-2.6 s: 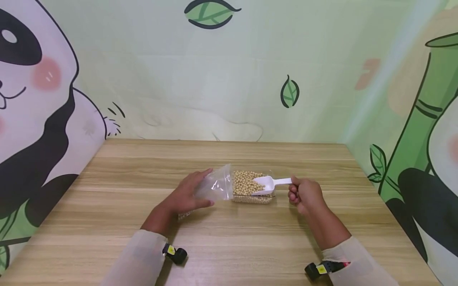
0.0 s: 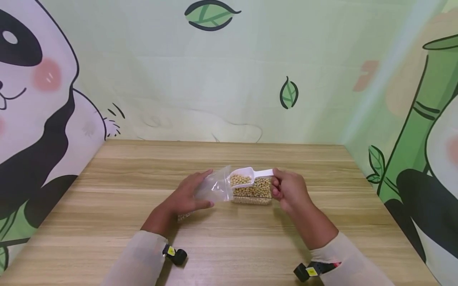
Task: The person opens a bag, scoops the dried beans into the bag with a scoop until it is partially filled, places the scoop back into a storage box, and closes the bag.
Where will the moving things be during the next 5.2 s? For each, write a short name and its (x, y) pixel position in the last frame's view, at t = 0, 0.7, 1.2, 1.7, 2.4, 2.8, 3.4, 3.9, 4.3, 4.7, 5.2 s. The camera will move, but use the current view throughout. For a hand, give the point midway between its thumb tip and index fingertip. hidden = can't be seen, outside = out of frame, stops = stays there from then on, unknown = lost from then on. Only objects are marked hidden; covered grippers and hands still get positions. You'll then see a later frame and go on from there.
white plastic scoop: (249, 175) (247, 175) (253, 171) (265, 173) (272, 173) (272, 173) (270, 174) (269, 176) stops
right hand: (270, 170) (266, 168) (272, 166) (281, 166) (280, 166) (274, 168) (279, 167) (279, 169) (281, 171) stops

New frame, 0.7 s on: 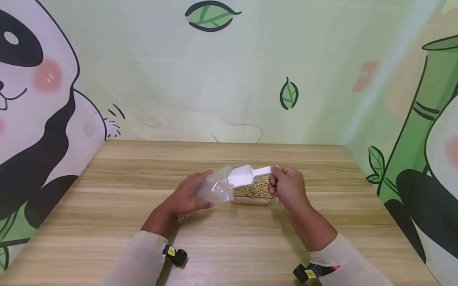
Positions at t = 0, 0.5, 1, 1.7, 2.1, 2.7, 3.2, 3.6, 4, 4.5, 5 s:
white plastic scoop: (247, 175) (253, 171) (266, 173) (273, 173) (272, 173) (270, 174) stops
right hand: (266, 168) (272, 166) (281, 166) (281, 167) (274, 169) (279, 167) (280, 170) (281, 172) (282, 172) (284, 172) (286, 173)

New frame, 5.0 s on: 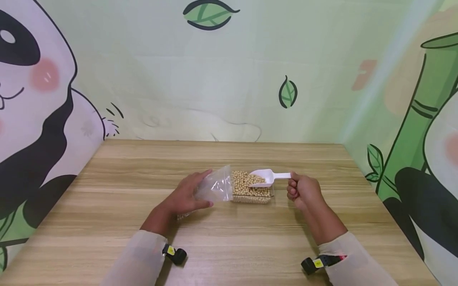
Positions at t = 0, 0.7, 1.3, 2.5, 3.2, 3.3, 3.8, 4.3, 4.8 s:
white plastic scoop: (268, 176) (266, 175) (256, 174) (245, 175) (257, 167) (259, 168) (267, 169) (269, 172) (269, 176)
right hand: (285, 171) (285, 171) (276, 168) (263, 166) (276, 162) (277, 161) (281, 161) (277, 161) (272, 164)

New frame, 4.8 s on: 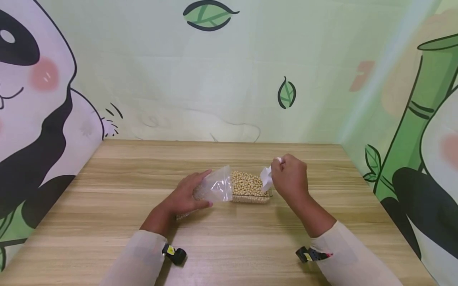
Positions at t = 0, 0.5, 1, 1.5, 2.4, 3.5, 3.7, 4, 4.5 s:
white plastic scoop: (268, 176) (268, 177) (267, 180) (266, 182) (265, 183) (265, 178) (263, 177) (259, 175) (251, 174)
right hand: (271, 164) (277, 165) (277, 170) (279, 173) (281, 176) (285, 174) (283, 172) (279, 171) (271, 168)

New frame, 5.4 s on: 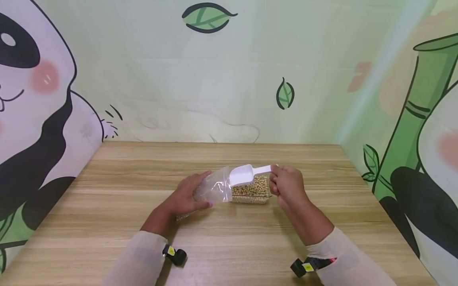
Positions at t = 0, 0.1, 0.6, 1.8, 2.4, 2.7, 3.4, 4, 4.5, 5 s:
white plastic scoop: (248, 173) (249, 172) (258, 171) (268, 175) (266, 179) (266, 182) (264, 183) (264, 183) (265, 180) (259, 175)
right hand: (267, 166) (268, 165) (274, 163) (273, 164) (276, 169) (279, 173) (281, 176) (282, 175) (283, 173) (278, 170)

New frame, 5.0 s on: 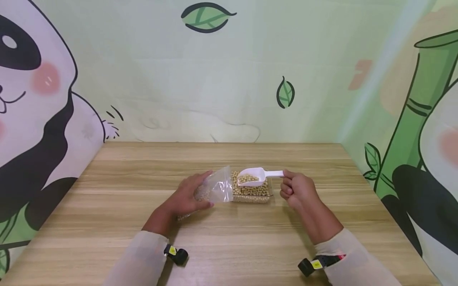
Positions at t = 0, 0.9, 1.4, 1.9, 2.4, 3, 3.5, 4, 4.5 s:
white plastic scoop: (260, 175) (246, 176) (242, 175) (243, 174) (251, 170) (268, 168) (269, 170) (265, 174) (266, 179)
right hand: (279, 169) (266, 169) (263, 168) (263, 166) (273, 164) (284, 158) (275, 159) (267, 160) (265, 162)

